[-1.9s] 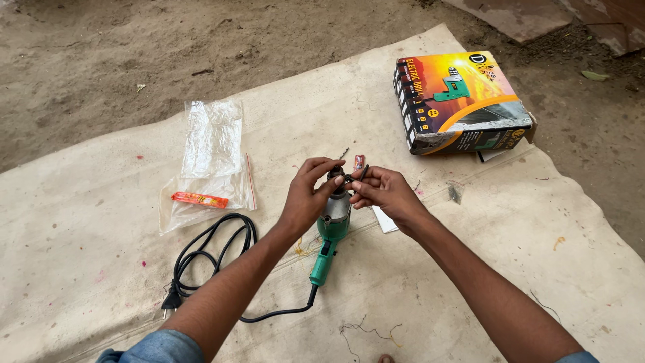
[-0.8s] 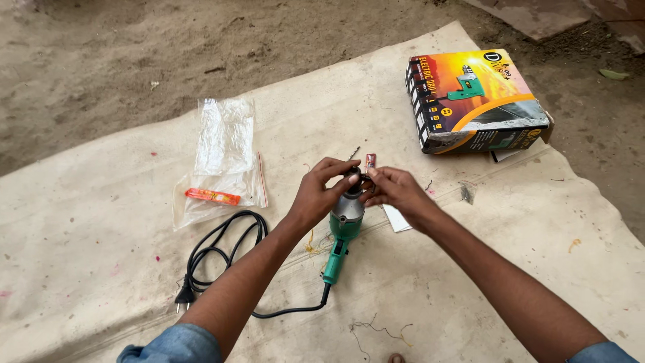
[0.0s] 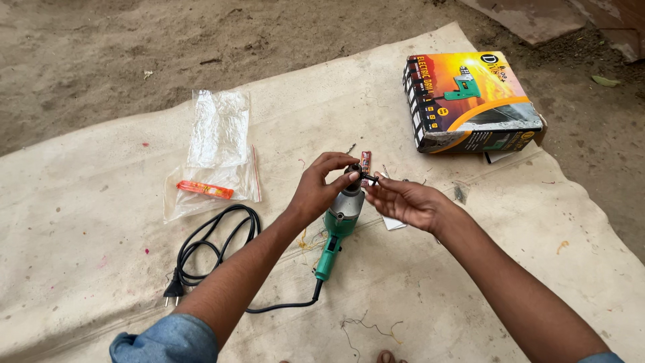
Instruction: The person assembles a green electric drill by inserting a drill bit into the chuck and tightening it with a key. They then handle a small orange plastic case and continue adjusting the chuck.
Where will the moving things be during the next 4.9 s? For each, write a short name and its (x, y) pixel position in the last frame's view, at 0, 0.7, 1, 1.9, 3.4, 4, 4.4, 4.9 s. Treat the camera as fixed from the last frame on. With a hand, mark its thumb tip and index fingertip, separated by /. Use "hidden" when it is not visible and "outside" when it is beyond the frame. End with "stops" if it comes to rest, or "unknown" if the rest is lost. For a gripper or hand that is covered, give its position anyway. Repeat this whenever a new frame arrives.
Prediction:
black chuck key: (370, 178) (374, 180) (374, 180) (357, 174) stops
right hand: (380, 176)/(372, 182) (390, 187)/(388, 187) (383, 179)/(379, 181) (364, 182)/(366, 176) (371, 185)/(372, 176) (361, 183)/(369, 179) (383, 165)/(373, 174) (362, 182)/(369, 177)

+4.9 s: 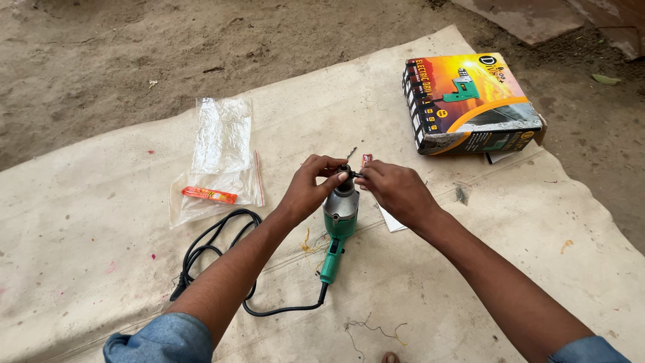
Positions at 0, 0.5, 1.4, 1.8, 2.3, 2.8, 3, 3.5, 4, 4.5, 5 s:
black chuck key: (358, 175) (366, 174) (370, 179) stops
left hand: (345, 175)/(346, 164) (352, 176)/(351, 166) (358, 178)/(357, 167) (354, 175)/(354, 166) (361, 181)/(359, 172) (358, 180)/(357, 170) stops
right hand: (360, 183)/(366, 177) (381, 177)/(368, 184) (379, 169)/(370, 194) (367, 186)/(366, 171) (367, 175)/(369, 195) (371, 189)/(368, 186) (378, 184)/(372, 173) (373, 178)/(365, 186) (380, 175)/(370, 179) (365, 187)/(371, 171) (375, 171)/(365, 189)

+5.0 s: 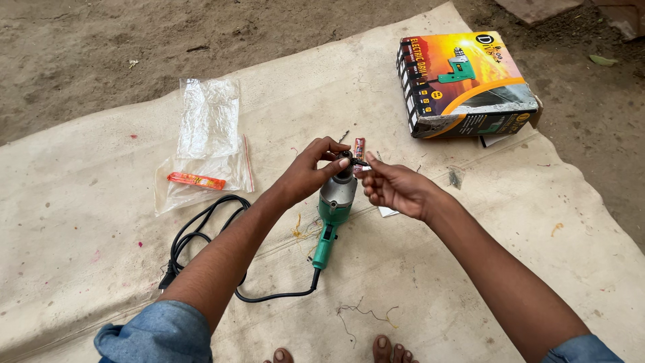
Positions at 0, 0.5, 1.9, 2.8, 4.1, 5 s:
black chuck key: (361, 163) (357, 159) (360, 161) (346, 159) stops
left hand: (348, 161)/(348, 152) (340, 157)/(341, 148) (346, 160)/(345, 150) (334, 158)/(334, 148) (333, 155)/(334, 145) (340, 158)/(344, 148)
right hand: (369, 154)/(359, 173) (372, 162)/(369, 148) (369, 160)/(367, 162) (350, 157)/(347, 171) (369, 139)/(359, 174) (356, 152)/(351, 172)

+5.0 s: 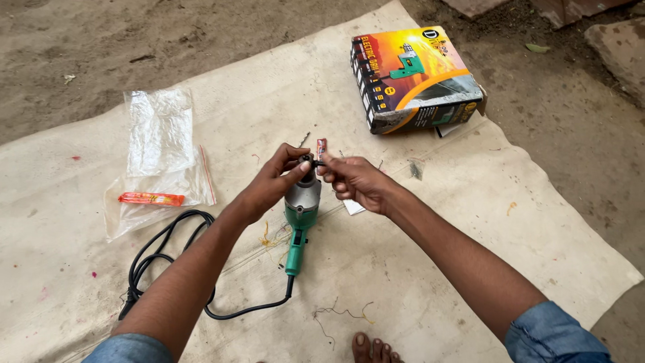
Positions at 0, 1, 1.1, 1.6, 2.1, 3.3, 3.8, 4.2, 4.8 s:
black chuck key: (319, 163) (322, 163) (324, 162) (333, 168) (337, 169) (322, 166) (335, 168) (318, 165) (341, 202)
left hand: (308, 164)/(311, 153) (308, 162)/(311, 154) (308, 162)/(311, 155) (317, 165)/(321, 156) (324, 166)/(326, 158) (304, 163)/(308, 156) (320, 167)/(323, 159) (305, 163)/(309, 157) (291, 162)/(294, 154)
right hand: (323, 157)/(320, 177) (334, 171)/(330, 160) (339, 171)/(332, 158) (334, 179)/(340, 169) (341, 158)/(335, 182) (330, 174)/(330, 164) (337, 176)/(342, 166) (322, 168)/(329, 171) (344, 194)/(347, 196)

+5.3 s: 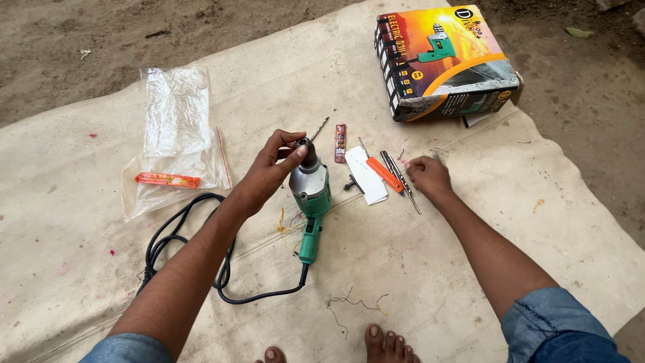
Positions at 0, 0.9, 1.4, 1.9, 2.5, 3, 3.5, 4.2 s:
green electric drill: (313, 201) (310, 197) (293, 195) (285, 199) (305, 262) stops
small orange plastic case: (384, 174) (382, 171) (378, 148) (329, 128) (351, 217) outside (371, 338) (349, 362)
left hand: (304, 149)/(306, 139) (285, 145)/(288, 136) (236, 153)/(234, 148) (234, 175)/(236, 182) (297, 100)/(299, 102) (266, 272)/(283, 234) (278, 238)/(288, 208) (284, 277)/(289, 245)
right hand: (406, 166)/(408, 168) (384, 186)/(395, 176) (384, 154)/(379, 158) (348, 138)/(339, 137) (409, 161)/(400, 138) (475, 253)/(458, 222) (437, 220)/(426, 193) (408, 249)/(401, 230)

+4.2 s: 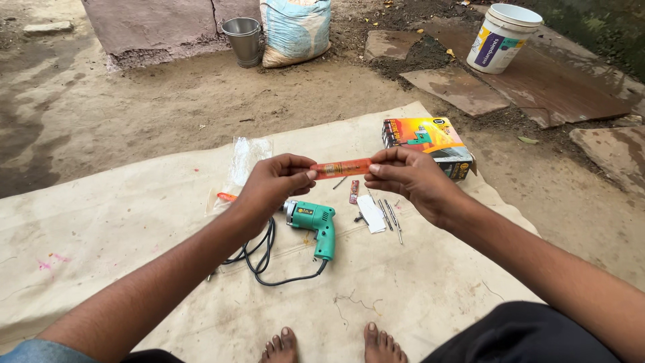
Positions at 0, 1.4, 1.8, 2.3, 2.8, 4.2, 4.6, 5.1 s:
small orange plastic case: (342, 168) (347, 162) (335, 172) (342, 172) (339, 161) (349, 182) (347, 189) (348, 198)
left hand: (312, 173)/(315, 169) (339, 168)/(343, 162) (326, 177)/(328, 175) (338, 176)/(336, 169) (310, 169)/(315, 166) (319, 183)/(322, 170) (320, 193)/(326, 180) (321, 198)/(328, 189)
right hand: (377, 167)/(375, 163) (347, 166)/(346, 161) (337, 175)/(332, 174) (342, 175)/(338, 176) (365, 167)/(363, 145) (378, 181)/(376, 185) (375, 187)/(370, 190) (374, 199)/(374, 204)

